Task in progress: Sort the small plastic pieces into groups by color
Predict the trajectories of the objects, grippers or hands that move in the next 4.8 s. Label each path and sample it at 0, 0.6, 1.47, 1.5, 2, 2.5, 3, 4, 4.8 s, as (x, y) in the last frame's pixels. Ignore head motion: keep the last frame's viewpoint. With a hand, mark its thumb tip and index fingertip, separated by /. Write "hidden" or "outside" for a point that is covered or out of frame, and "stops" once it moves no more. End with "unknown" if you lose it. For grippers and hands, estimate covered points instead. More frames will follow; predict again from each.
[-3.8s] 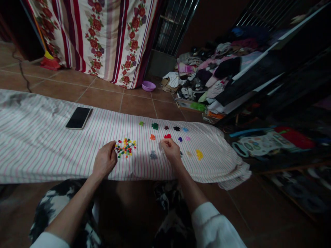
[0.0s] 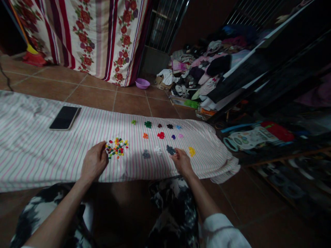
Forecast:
small yellow plastic piece: hidden hidden hidden hidden hidden hidden hidden (115, 142) (156, 148)
right hand: (172, 155)/(172, 150) (171, 154)/(171, 149) (168, 153)/(165, 146) (168, 153)/(165, 146) (164, 148)/(162, 142) (125, 153)/(121, 153) (115, 150)/(115, 153) (117, 149)/(114, 149) (158, 151)/(155, 152)

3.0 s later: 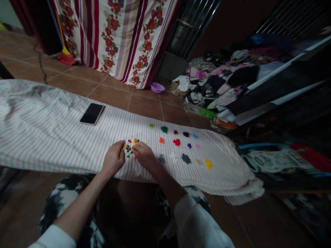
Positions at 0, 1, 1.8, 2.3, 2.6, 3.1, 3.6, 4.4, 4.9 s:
small yellow plastic piece: hidden (134, 143) (172, 155) (203, 161) (205, 162) (205, 163) (204, 162) hidden hidden
left hand: (122, 149)/(125, 142) (123, 148)/(126, 142) (127, 146)/(127, 141) (127, 146)/(126, 142) (127, 146)/(126, 142) (128, 147)/(127, 142) (127, 147)/(127, 142) (128, 154)/(124, 143) (127, 156)/(123, 143)
right hand: (133, 150)/(132, 153) (135, 149)/(132, 149) (174, 158)/(171, 158) (202, 163)/(199, 161) (204, 164)/(201, 163) (203, 165)/(200, 161) (204, 166)/(201, 161) (177, 158)/(171, 155) (150, 154)/(144, 148)

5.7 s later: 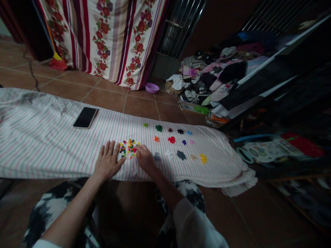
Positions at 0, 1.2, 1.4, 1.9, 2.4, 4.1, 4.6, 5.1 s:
small brown plastic piece: hidden hidden hidden (122, 143) (135, 138) (171, 130) hidden hidden
right hand: (138, 152)/(132, 148) (122, 148)/(121, 149) (122, 147)/(122, 149) (123, 147)/(122, 149) (137, 142)/(134, 141) (173, 131)/(170, 131) (173, 129)/(169, 127) (149, 139)/(145, 140)

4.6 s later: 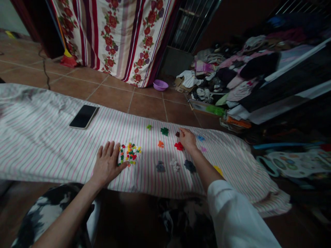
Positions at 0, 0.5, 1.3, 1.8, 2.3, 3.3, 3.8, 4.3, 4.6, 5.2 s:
small red plastic piece: hidden hidden hidden hidden (137, 153) (185, 145) (184, 145) stops
right hand: (181, 133)/(176, 130) (151, 145)/(147, 145) (138, 157)/(133, 157) (137, 157)/(134, 158) (140, 158)/(135, 157) (187, 147)/(184, 144) (186, 147)/(182, 145) stops

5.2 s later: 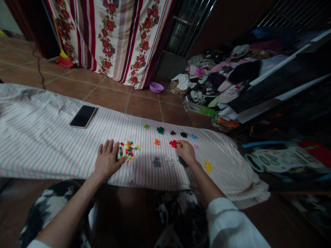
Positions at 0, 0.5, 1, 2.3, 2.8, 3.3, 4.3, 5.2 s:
small orange plastic piece: hidden hidden hidden hidden hidden (128, 142) (142, 140) (162, 139)
right hand: (179, 145)/(176, 143) (174, 146)/(170, 145) (161, 148)/(157, 147) (133, 143)/(131, 142) (131, 144)/(129, 144) (129, 143)/(129, 145) (143, 144)/(141, 142) (164, 142)/(160, 141)

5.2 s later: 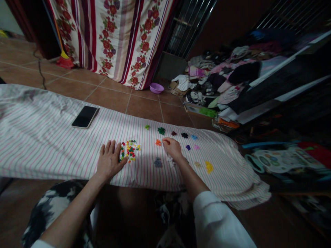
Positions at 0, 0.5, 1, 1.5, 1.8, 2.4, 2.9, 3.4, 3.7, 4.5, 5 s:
small dark green plastic piece: hidden hidden hidden hidden hidden hidden (128, 151) (147, 140) (161, 134) (166, 131) (166, 131)
right hand: (165, 142)/(161, 141) (164, 143)/(160, 142) (164, 143)/(160, 141) (152, 145)/(149, 145) (139, 150)/(136, 151) (130, 154)/(129, 156) (130, 153)/(129, 155) (150, 144)/(146, 142) (163, 137)/(161, 135) (168, 132)/(165, 131) (168, 131)/(165, 130)

